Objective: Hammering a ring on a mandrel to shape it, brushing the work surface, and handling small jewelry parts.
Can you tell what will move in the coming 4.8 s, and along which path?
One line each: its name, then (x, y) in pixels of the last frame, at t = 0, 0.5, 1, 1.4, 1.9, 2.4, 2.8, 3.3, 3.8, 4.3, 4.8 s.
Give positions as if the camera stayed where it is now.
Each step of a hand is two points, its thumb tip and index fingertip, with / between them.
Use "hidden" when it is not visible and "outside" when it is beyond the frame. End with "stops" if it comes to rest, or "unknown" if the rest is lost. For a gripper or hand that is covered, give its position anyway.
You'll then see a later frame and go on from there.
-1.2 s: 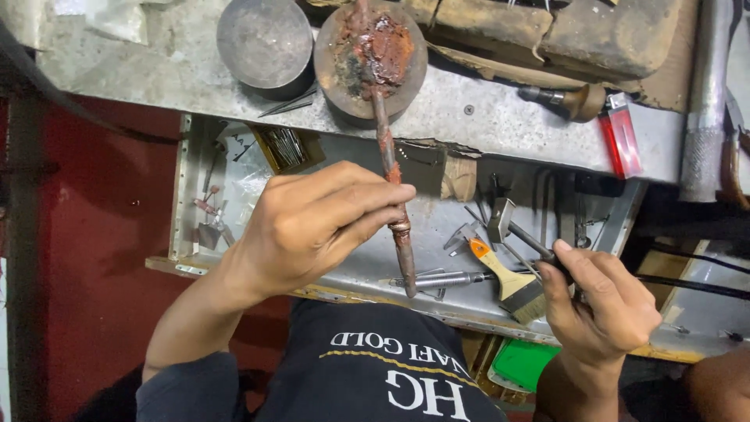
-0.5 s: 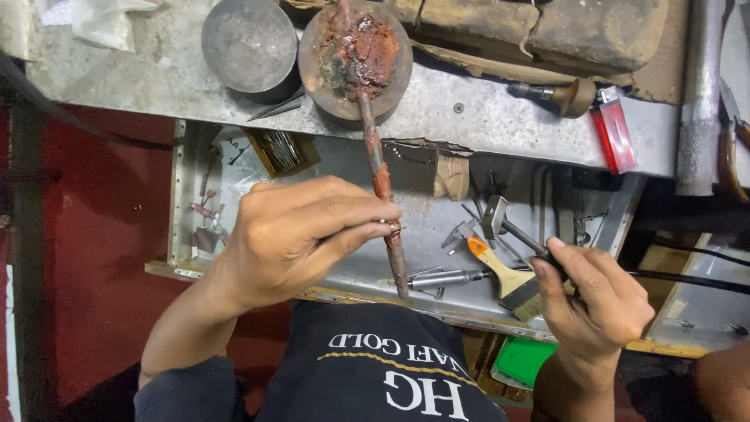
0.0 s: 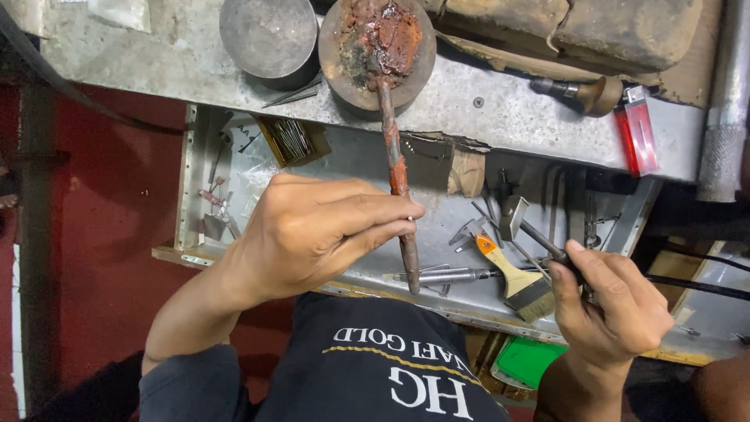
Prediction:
small steel hammer: (536, 233) (507, 245) (481, 247) (515, 252) (532, 232) (526, 224) (512, 229) (521, 229) (541, 225) (533, 230) (528, 232)
thin steel punch: (410, 218) (420, 221) (423, 230) (404, 221) (347, 228) (327, 144) (315, 96) (304, 105) stops
thin steel punch: (295, 98) (295, 98) (295, 98) (295, 98) (295, 98) (295, 98) (310, 132) (330, 179) (339, 179) (383, 202) (404, 203)
left hand: (410, 230)/(414, 210) (423, 230)/(419, 213) (424, 223)/(428, 218) (409, 231)/(413, 208) (381, 230)/(382, 199) (311, 129)/(292, 122) (323, 105)/(310, 98) (327, 179)/(351, 161) (341, 183)/(352, 152) (392, 207)/(398, 185) (411, 213)/(418, 179)
right hand: (553, 261)/(574, 245) (545, 269)/(560, 255) (529, 275)/(545, 256) (555, 285)/(574, 257) (546, 255)/(561, 236) (539, 251)/(555, 233) (529, 252)/(544, 238) (530, 253)/(541, 233) (537, 251)/(544, 240) (533, 254)/(541, 242) (531, 253)/(540, 238)

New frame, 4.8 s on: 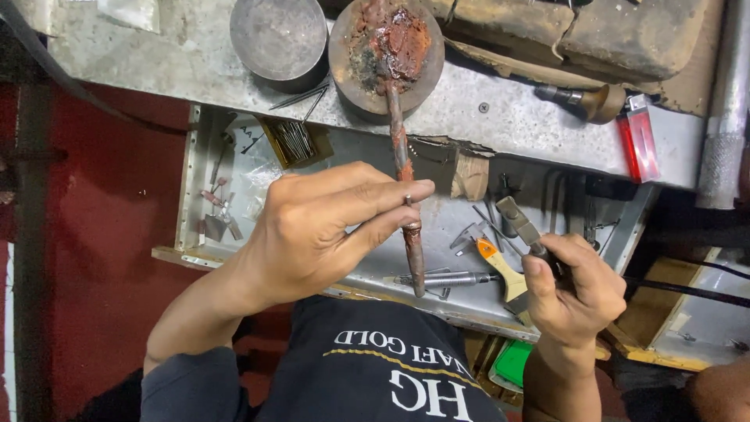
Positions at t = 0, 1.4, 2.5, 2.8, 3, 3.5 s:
small steel hammer: (527, 234) (536, 258) (608, 293) (598, 268) (589, 264) (570, 253)
thin steel punch: (408, 203) (429, 248) (395, 201) (393, 197) stops
left hand: (414, 214)/(422, 179) (425, 223)/(427, 225) (400, 217)/(411, 204) stops
right hand: (530, 255)/(539, 241) (575, 290)/(583, 254) (635, 314)/(654, 289) (624, 304)/(642, 276) (616, 305)/(636, 270) (598, 298)/(617, 259)

